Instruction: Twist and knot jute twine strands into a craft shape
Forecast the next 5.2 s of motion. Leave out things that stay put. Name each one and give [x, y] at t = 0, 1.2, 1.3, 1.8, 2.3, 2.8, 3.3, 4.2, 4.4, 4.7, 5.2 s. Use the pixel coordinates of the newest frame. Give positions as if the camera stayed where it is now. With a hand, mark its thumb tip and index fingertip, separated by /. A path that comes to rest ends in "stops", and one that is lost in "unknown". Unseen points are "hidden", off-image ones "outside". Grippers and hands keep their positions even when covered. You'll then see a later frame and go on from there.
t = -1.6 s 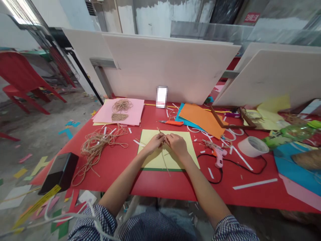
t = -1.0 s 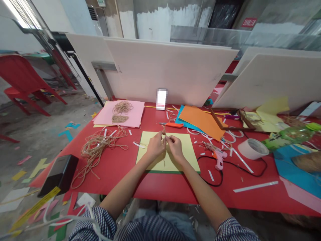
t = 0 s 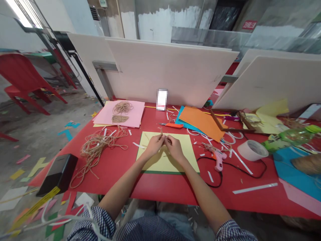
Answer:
left hand: [165, 134]/[164, 143] [165, 136]/[162, 142] [164, 135]/[162, 142] [163, 132]/[161, 139] [163, 134]/[162, 142] [161, 132]/[160, 139] [165, 140]/[166, 145] [164, 139]/[164, 144] [161, 139]/[166, 138] [163, 139]/[166, 139] [163, 139]/[166, 135]
right hand: [163, 137]/[166, 144] [163, 140]/[167, 145] [165, 138]/[168, 144] [156, 147]/[157, 151] [164, 138]/[166, 137] [178, 132]/[176, 134] [165, 137]/[166, 141] [165, 142]/[165, 147] [166, 141]/[164, 143] [165, 139]/[163, 143] [167, 138]/[167, 144]

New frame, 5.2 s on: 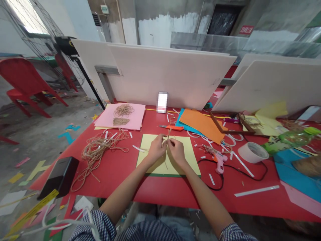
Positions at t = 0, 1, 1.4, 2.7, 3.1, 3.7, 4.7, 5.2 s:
left hand: [164, 141]/[166, 137] [144, 133]/[147, 130] [165, 139]/[165, 146] [168, 139]/[165, 146] [168, 138]/[164, 145] [165, 137]/[163, 145] [165, 142]/[163, 146] [164, 141]/[165, 143]
right hand: [168, 140]/[167, 147] [176, 134]/[176, 140] [165, 140]/[168, 147] [165, 143]/[168, 148] [168, 143]/[170, 147] [169, 140]/[170, 145] [169, 141]/[168, 143] [166, 142]/[166, 147]

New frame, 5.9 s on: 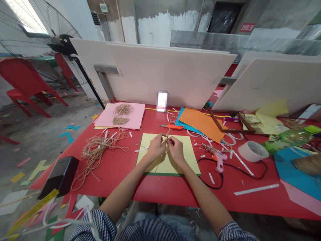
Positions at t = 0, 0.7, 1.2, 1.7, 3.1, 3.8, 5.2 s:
knotted jute twine strands: [167, 140] [172, 140] [165, 138] [165, 139] [160, 141] [162, 140] [165, 140]
left hand: [164, 141]/[166, 137] [150, 135]/[154, 133] [165, 138]/[166, 144] [165, 139]/[166, 145] [159, 136]/[160, 142] [165, 137]/[160, 143] [164, 140]/[165, 143]
right hand: [166, 138]/[167, 144] [174, 134]/[173, 140] [166, 138]/[167, 143] [166, 138]/[167, 140] [167, 139]/[170, 147] [164, 141]/[164, 137] [166, 138]/[165, 142]

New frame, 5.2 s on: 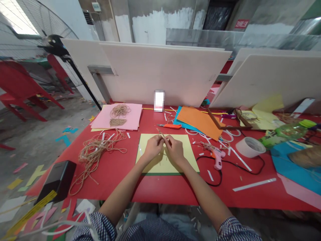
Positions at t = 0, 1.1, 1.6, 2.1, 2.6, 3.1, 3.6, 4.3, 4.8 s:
left hand: [162, 140]/[164, 143] [166, 143]/[166, 141] [146, 133]/[147, 134] unknown
right hand: [164, 138]/[163, 142] [169, 136]/[168, 140] [171, 134]/[171, 139] [162, 140]/[162, 140] [159, 142]/[162, 139] [161, 140]/[163, 139] [167, 137]/[168, 145] [166, 137]/[166, 137] [161, 141]/[165, 149]

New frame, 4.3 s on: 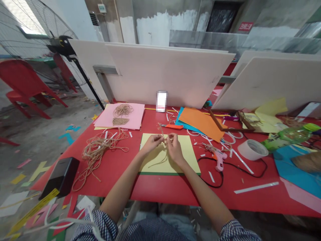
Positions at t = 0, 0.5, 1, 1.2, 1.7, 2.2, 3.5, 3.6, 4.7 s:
knotted jute twine strands: [164, 140] [163, 141] [163, 139] [164, 139] [165, 140] [164, 140] [171, 139] [173, 139] [163, 140]
left hand: [167, 137]/[163, 142] [165, 139]/[159, 145] [164, 139]/[161, 145] [164, 140]/[161, 145] [162, 143]/[162, 147] [163, 140]/[167, 140] [153, 135]/[155, 135] [149, 133]/[152, 134] [165, 135]/[162, 144]
right hand: [168, 137]/[167, 137] [163, 141]/[167, 149] [163, 144]/[163, 145] [164, 142]/[164, 144] [165, 144]/[165, 147] [166, 141]/[164, 142] [173, 134]/[173, 138] [174, 133]/[174, 138] [164, 142]/[166, 146]

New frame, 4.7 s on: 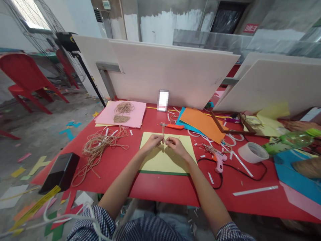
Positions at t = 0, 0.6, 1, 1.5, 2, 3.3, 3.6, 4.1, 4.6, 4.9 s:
knotted jute twine strands: [164, 139] [163, 141] [162, 139] [166, 140] [166, 140] [167, 138] [167, 138] [170, 138] [173, 140] [167, 136]
left hand: [166, 135]/[163, 143] [164, 137]/[162, 143] [165, 135]/[163, 141] [166, 138]/[163, 145] [165, 140]/[164, 146] [164, 140]/[166, 134] [164, 141]/[165, 134] [162, 138]/[163, 134] [144, 130]/[145, 130] [167, 137]/[168, 143]
right hand: [165, 141]/[167, 145] [170, 137]/[171, 143] [155, 148]/[155, 151] [166, 138]/[168, 138] [167, 141]/[166, 145] [166, 138]/[165, 142] [165, 139]/[166, 143] [171, 134]/[170, 139] [175, 132]/[175, 139] [166, 137]/[167, 142]

